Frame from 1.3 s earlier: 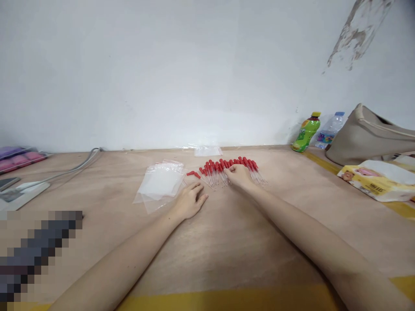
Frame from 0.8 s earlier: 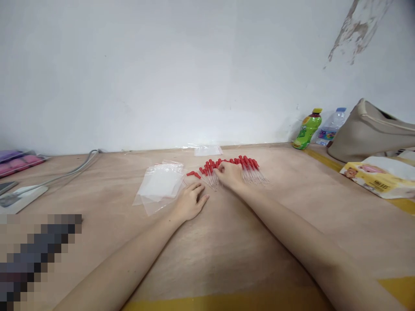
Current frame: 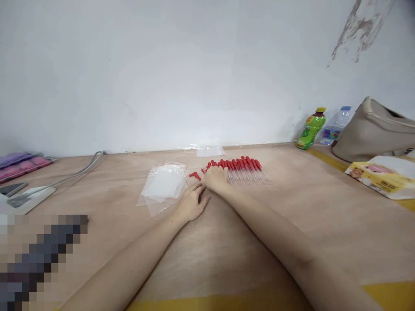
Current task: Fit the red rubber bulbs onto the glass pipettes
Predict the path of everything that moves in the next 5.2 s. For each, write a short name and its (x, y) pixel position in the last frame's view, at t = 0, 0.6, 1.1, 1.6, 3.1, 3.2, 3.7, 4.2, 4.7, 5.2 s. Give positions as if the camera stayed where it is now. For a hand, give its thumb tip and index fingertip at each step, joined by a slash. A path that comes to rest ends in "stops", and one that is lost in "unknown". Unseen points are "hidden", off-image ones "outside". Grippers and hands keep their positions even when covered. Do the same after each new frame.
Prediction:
clear glass pipette: hidden (230, 191) (230, 191) (230, 198) (225, 202) (225, 202) (227, 208) (227, 208) (226, 201) (228, 207)
red rubber bulb: (193, 175) (195, 174) (197, 174) (209, 199) (215, 197) (216, 200) (219, 209) (216, 208) (212, 202) (216, 207)
left hand: (210, 195)/(208, 188) (208, 186)/(205, 174) (198, 176)/(198, 176) (208, 206)/(211, 197) (218, 201)/(219, 202) (218, 202)/(220, 203) (221, 211)/(223, 213) (221, 211)/(222, 213) (219, 206)/(218, 201) (224, 212)/(223, 209)
right hand: (208, 174)/(210, 174) (240, 191)/(239, 193) (240, 193)/(235, 193) (235, 198)/(230, 197) (231, 204)/(227, 205) (230, 204)/(226, 206) (233, 207)/(231, 213) (233, 208)/(233, 214) (232, 203)/(230, 203) (233, 205)/(235, 211)

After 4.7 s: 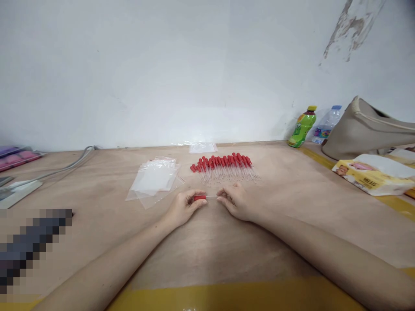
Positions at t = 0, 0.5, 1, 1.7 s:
clear glass pipette: (213, 197) (215, 203) (214, 202) (200, 194)
red rubber bulb: (200, 198) (203, 203) (203, 202) (184, 180)
left hand: (207, 202)/(207, 197) (211, 208)/(210, 205) (210, 206)/(210, 202) (194, 181)/(187, 178)
right hand: (219, 199)/(218, 199) (220, 200)/(222, 207) (217, 199)/(219, 210) (216, 208)/(211, 205)

